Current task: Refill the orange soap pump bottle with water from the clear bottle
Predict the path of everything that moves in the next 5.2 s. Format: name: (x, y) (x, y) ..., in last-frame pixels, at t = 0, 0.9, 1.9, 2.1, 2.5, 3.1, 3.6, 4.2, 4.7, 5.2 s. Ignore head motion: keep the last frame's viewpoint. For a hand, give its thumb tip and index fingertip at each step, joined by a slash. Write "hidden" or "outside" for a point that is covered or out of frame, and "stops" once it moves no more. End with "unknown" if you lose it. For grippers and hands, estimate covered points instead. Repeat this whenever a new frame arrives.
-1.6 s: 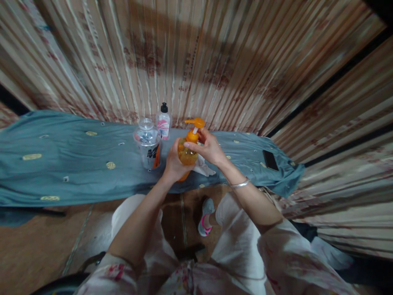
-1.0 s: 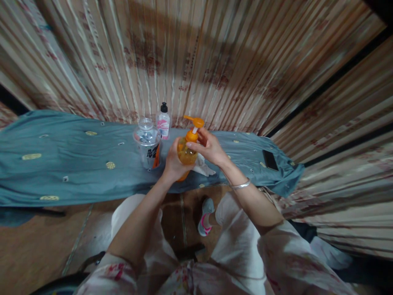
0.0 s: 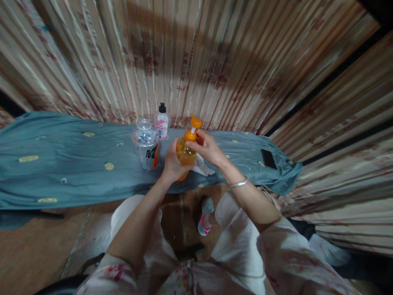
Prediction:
orange pump head with tube: (193, 129) (194, 129) (192, 128) (191, 128) (191, 128) (190, 128) (191, 128) (190, 129) (196, 134) (204, 133)
right hand: (183, 144)/(187, 137) (183, 142)/(189, 135) (179, 138)/(184, 135) (177, 140)/(184, 130) (180, 139)/(186, 135) (179, 136)/(185, 136) (180, 136)/(183, 136) (179, 135)/(184, 133) (175, 145)/(189, 136) (185, 145)/(192, 144)

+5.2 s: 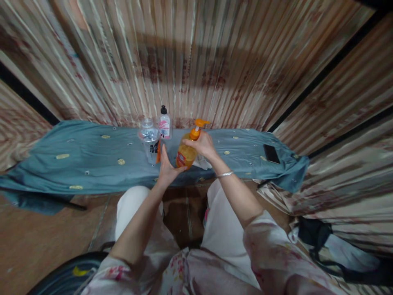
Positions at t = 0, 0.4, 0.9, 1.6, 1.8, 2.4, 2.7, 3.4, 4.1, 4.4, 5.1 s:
orange soap bottle: (187, 152) (190, 153) (211, 151) (217, 134) (217, 131) (216, 125) stops
orange pump head with tube: (198, 128) (203, 125) (229, 118) (227, 107) (226, 106) stops
small clear bottle with pink label: (165, 126) (165, 126) (165, 126) (165, 126) (165, 126) (165, 126) (165, 126) (165, 126) (165, 126) (165, 126) (174, 128)
black bottle cap: (163, 110) (163, 110) (163, 110) (163, 110) (163, 110) (163, 110) (163, 110) (163, 110) (163, 110) (163, 110) (181, 111)
left hand: (188, 168)/(165, 143) (193, 166)/(173, 148) (211, 171)/(203, 157) (215, 146)/(211, 137) (207, 142)/(202, 132) (207, 143)/(202, 133) (218, 137)/(212, 127) (205, 162)/(199, 148) (188, 164)/(183, 152) (184, 156)/(176, 144) (184, 157)/(172, 142)
right hand: (183, 140)/(190, 139) (187, 140)/(195, 139) (211, 143)/(214, 135) (217, 134)/(219, 127) unknown

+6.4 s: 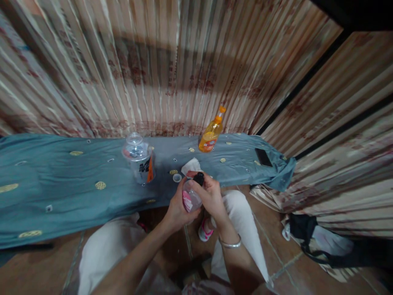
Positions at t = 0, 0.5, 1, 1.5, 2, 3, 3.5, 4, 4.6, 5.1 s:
small clear bottle with pink label: (192, 197) (192, 189) (190, 186) (187, 188) (187, 190) (185, 188) (184, 187) (183, 188) (177, 186) (178, 185)
black bottle cap: (199, 179) (200, 174) (196, 172) (195, 173) (196, 177) (193, 175) (192, 175) (192, 174) (183, 173) (184, 173)
left hand: (198, 207)/(186, 177) (197, 202)/(186, 173) (194, 199)/(184, 172) (192, 201)/(182, 173) (190, 203)/(181, 176) (187, 202)/(177, 174) (186, 201)/(177, 174) (187, 201)/(177, 174) (182, 199)/(171, 173) (181, 199)/(171, 173)
right hand: (189, 181)/(188, 176) (195, 178)/(197, 171) (193, 176)/(195, 172) (190, 177)/(194, 172) (191, 180)/(194, 173) (188, 178)/(192, 174) (187, 177)/(190, 173) (187, 177)/(190, 171) (178, 178)/(183, 166) (180, 177)/(184, 169)

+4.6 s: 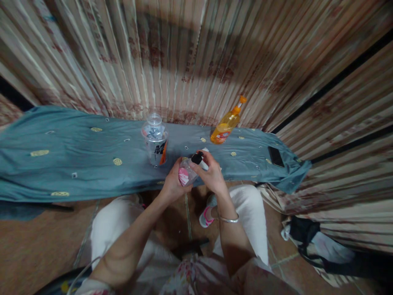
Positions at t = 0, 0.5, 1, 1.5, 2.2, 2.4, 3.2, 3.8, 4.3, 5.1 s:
small clear bottle with pink label: (187, 171) (188, 171) (188, 171) (188, 171) (189, 170) (188, 172) (191, 173) (189, 172) (186, 172) (153, 162)
black bottle cap: (197, 158) (198, 158) (199, 158) (200, 158) (201, 157) (200, 157) (205, 158) (202, 157) (212, 149) (175, 166)
left hand: (190, 184)/(182, 158) (190, 183)/(182, 158) (190, 183)/(183, 158) (190, 182)/(183, 158) (191, 182)/(185, 158) (194, 183)/(185, 158) (192, 184)/(185, 159) (190, 184)/(184, 158) (188, 183)/(180, 158) (164, 169)/(143, 149)
right hand: (191, 163)/(196, 152) (193, 161)/(196, 155) (193, 161)/(198, 156) (194, 160)/(196, 157) (196, 160)/(196, 158) (195, 161)/(197, 157) (198, 161)/(202, 158) (196, 159)/(198, 156) (207, 153)/(204, 148) (170, 168)/(172, 161)

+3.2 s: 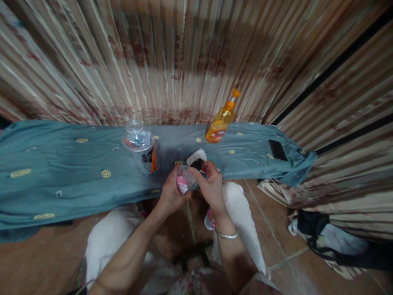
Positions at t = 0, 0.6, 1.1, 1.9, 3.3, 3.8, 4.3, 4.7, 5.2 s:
small clear bottle with pink label: (186, 179) (183, 179) (181, 179) (142, 173) (104, 169) (143, 157) (174, 147) (194, 140) (200, 149)
black bottle cap: (197, 165) (194, 164) (204, 154) (169, 172) hidden (167, 171) stops
large clear water bottle: (141, 147) (141, 147) (141, 147) (141, 147) (144, 144) (193, 139) (226, 140) (228, 133) (234, 138)
left hand: (188, 191)/(179, 165) (186, 191)/(177, 164) (183, 190)/(173, 164) (155, 180)/(130, 159) (122, 167)/(91, 166) unknown
right hand: (190, 168)/(195, 163) (188, 167)/(191, 162) (198, 159)/(196, 153) (164, 174)/(167, 167) (137, 158)/(152, 147) (178, 153)/(187, 139) (217, 153)/(226, 136) (221, 149)/(228, 131) (229, 151)/(236, 136)

